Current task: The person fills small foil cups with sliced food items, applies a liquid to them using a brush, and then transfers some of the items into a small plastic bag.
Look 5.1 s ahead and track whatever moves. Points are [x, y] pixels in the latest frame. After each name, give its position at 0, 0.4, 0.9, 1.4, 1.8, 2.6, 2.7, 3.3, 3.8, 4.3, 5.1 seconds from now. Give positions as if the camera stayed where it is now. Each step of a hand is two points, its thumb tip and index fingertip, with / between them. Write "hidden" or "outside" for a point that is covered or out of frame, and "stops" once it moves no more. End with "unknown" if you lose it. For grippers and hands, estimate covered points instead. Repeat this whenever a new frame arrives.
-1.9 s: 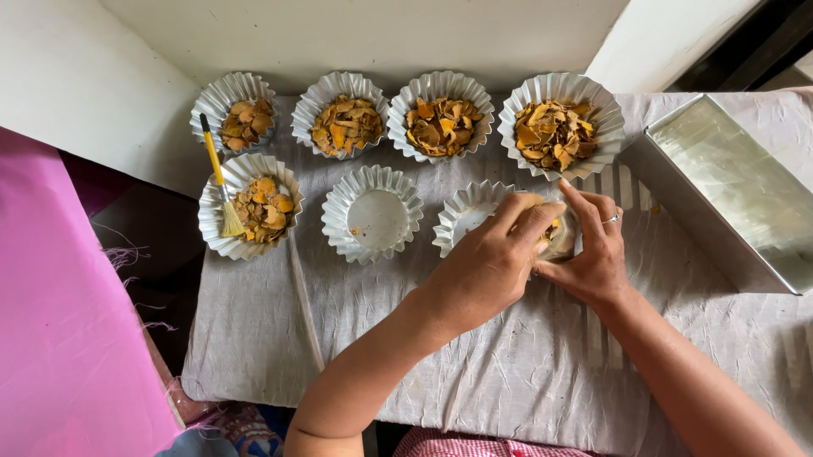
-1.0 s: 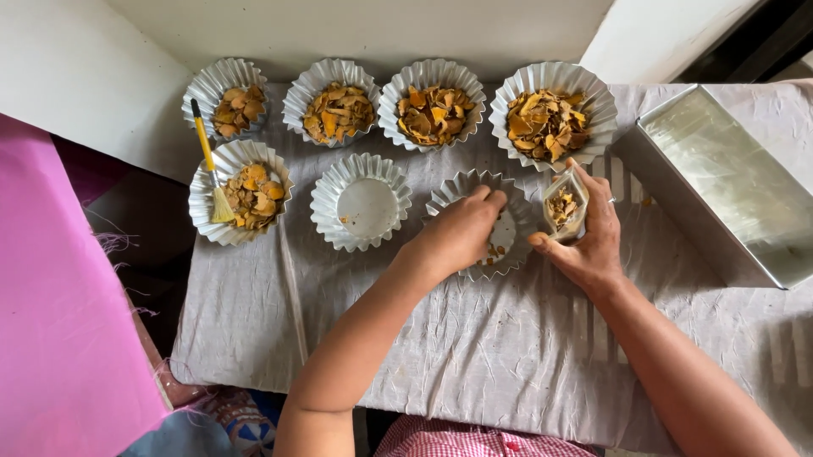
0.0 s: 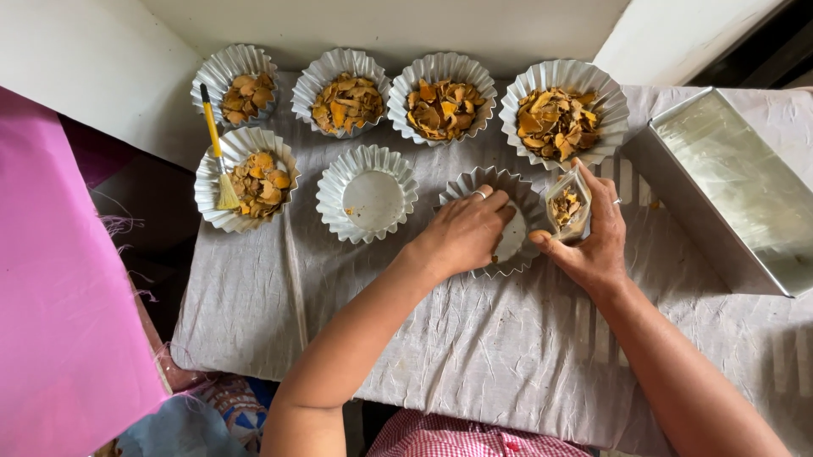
small clear plastic bag of slices: [568, 207] [566, 209] [550, 221] [549, 221] [554, 216] [552, 215] [552, 216] [554, 240] [535, 295] [530, 298] [504, 290]
left hand: [484, 237]/[497, 226] [475, 245]/[484, 243] [485, 232]/[496, 228] [526, 220]/[527, 218] [507, 207]/[519, 192] [487, 239]/[498, 235] [481, 237]/[493, 234] [552, 222]/[545, 216] [519, 299]/[524, 285] [507, 317]/[505, 300] [505, 283]/[502, 268]
right hand: [527, 240]/[580, 163] [527, 243]/[579, 163] [518, 261]/[563, 174] [518, 255]/[558, 177] [522, 251]/[567, 171] [520, 254]/[568, 168] [520, 253]/[568, 169] [513, 268]/[572, 189] [558, 271]/[543, 230] [547, 265]/[525, 246] [519, 271]/[508, 262]

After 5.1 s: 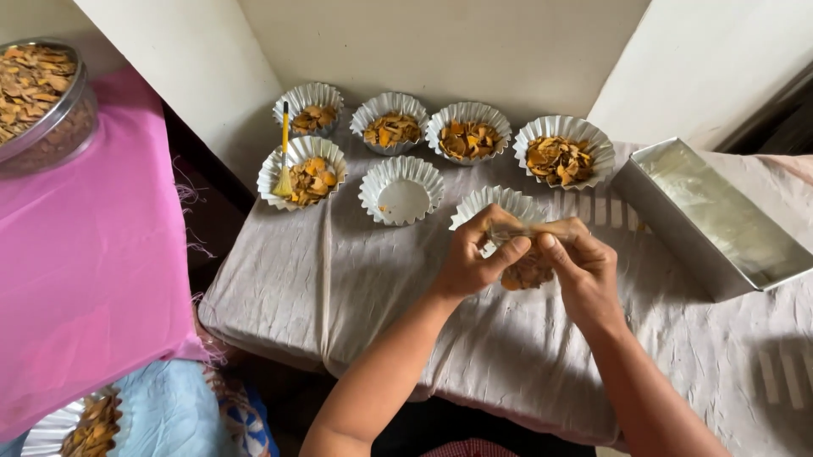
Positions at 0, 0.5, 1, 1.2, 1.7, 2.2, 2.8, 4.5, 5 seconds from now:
small clear plastic bag of slices: [525, 256] [543, 257] [549, 256] [553, 254] [543, 262] [535, 266] [528, 268] [551, 271] [728, 388]
fluted metal cup: [495, 213] [495, 213] [495, 213] [495, 213] [495, 213] [495, 213] [495, 213] [559, 284] [727, 398]
left hand: [526, 247]/[524, 237] [528, 251]/[517, 235] [537, 259]/[525, 249] [542, 263]/[533, 250] [528, 247]/[520, 216] [532, 247]/[529, 244] [531, 241]/[520, 248] [490, 218]/[477, 174] [499, 213]/[497, 204]
right hand: [538, 239]/[529, 235] [567, 231]/[544, 232] [564, 237]/[551, 244] [564, 231]/[554, 242] [535, 242]/[534, 239] [535, 239]/[531, 239] [534, 238]/[532, 241] [616, 300]/[611, 264] unknown

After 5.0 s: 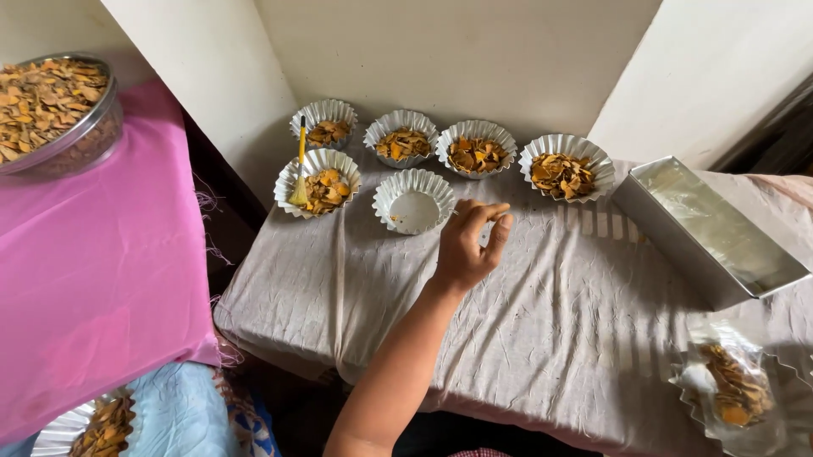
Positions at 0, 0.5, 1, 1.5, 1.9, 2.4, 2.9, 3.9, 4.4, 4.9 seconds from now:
small clear plastic bag of slices: [733, 381] [748, 358] [726, 368] stops
fluted metal cup: [414, 202] [417, 203] [509, 238] [543, 251] [543, 251] [543, 251] [554, 234] stops
fluted metal cup of slices: [318, 183] [318, 183] [318, 183] [318, 183] [325, 194] [436, 239] [459, 216] stops
yellow-handled brush: [301, 159] [301, 159] [301, 159] [301, 159] [307, 175] [405, 221] [427, 199] [406, 160] [431, 203] [425, 199]
left hand: [510, 218]/[508, 210] [427, 246]/[428, 220] [488, 275]/[500, 266] [383, 222]/[372, 184] [344, 227]/[348, 222] [470, 269]/[476, 256] [510, 252]/[505, 231] [424, 174]/[421, 182] [460, 197]/[461, 188] [441, 196]/[441, 192]

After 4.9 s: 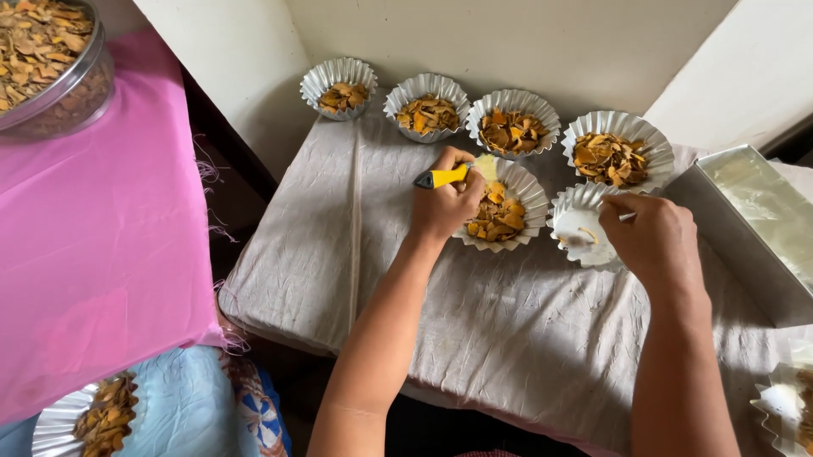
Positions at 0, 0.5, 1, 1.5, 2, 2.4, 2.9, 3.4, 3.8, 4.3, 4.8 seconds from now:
fluted metal cup: [594, 225] [594, 225] [594, 225] [594, 225] [619, 223] stops
yellow-handled brush: [455, 175] [454, 171] [462, 181] [455, 174] [455, 169] [453, 168] [459, 172] [470, 182] [463, 179] [473, 182] [466, 182]
left hand: [474, 172]/[474, 168] [471, 166]/[468, 158] [487, 178]/[486, 168] [468, 170]/[468, 165] [472, 171]/[470, 167] [475, 174]/[471, 164] [481, 176]/[481, 167] [500, 190]/[502, 178] [484, 176]/[481, 172] [491, 180]/[488, 170] [493, 187]/[494, 178]
right hand: [608, 211]/[602, 196] [505, 203]/[511, 198] [515, 193]/[521, 193] [593, 210]/[605, 212] [578, 257]/[600, 252] [536, 201]/[537, 199] [522, 208]/[522, 200] [542, 192]/[539, 181] [618, 215]/[618, 208] [533, 224]/[540, 225] [597, 187]/[596, 173]

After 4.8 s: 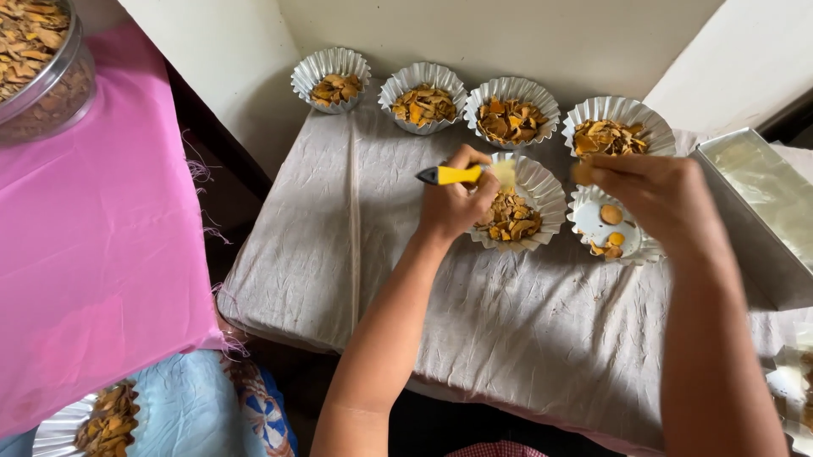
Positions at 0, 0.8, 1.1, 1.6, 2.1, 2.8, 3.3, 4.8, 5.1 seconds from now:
yellow-handled brush: [465, 175] [448, 168] [458, 173] [463, 174] [453, 174] [458, 175] [456, 173] [449, 173] [453, 179]
left hand: [491, 179]/[492, 170] [468, 162]/[468, 155] [489, 171]/[489, 162] [485, 173]/[483, 169] [473, 164]/[471, 158] [482, 173]/[480, 164] [474, 165]/[472, 158] [465, 161]/[464, 156] [479, 169]/[478, 163]
right hand: [598, 177]/[596, 163] [506, 198]/[506, 189] [528, 193]/[526, 185] [616, 199]/[630, 180] [520, 233]/[533, 228] [620, 201]/[634, 195] [539, 207]/[537, 197] [499, 204]/[491, 199] [512, 194]/[512, 189]

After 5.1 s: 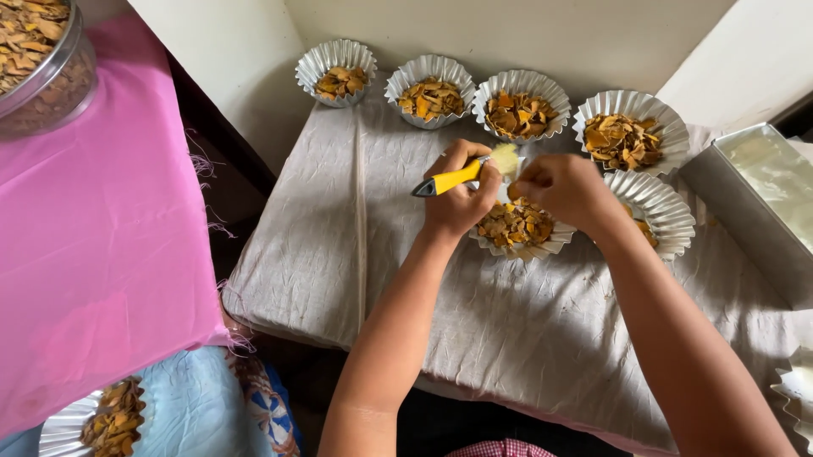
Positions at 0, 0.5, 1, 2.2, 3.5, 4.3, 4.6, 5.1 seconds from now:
left hand: [492, 164]/[491, 158] [496, 170]/[493, 167] [484, 161]/[481, 154] [495, 165]/[493, 160] [494, 166]/[493, 160] [494, 165]/[491, 161] [494, 165]/[491, 161] [501, 178]/[504, 172]
right hand: [523, 190]/[524, 185] [613, 202]/[612, 191] [504, 216]/[508, 212] [513, 215]/[516, 215] [525, 211]/[526, 211] [558, 222]/[554, 206] [499, 227]/[501, 218] [537, 187]/[545, 179]

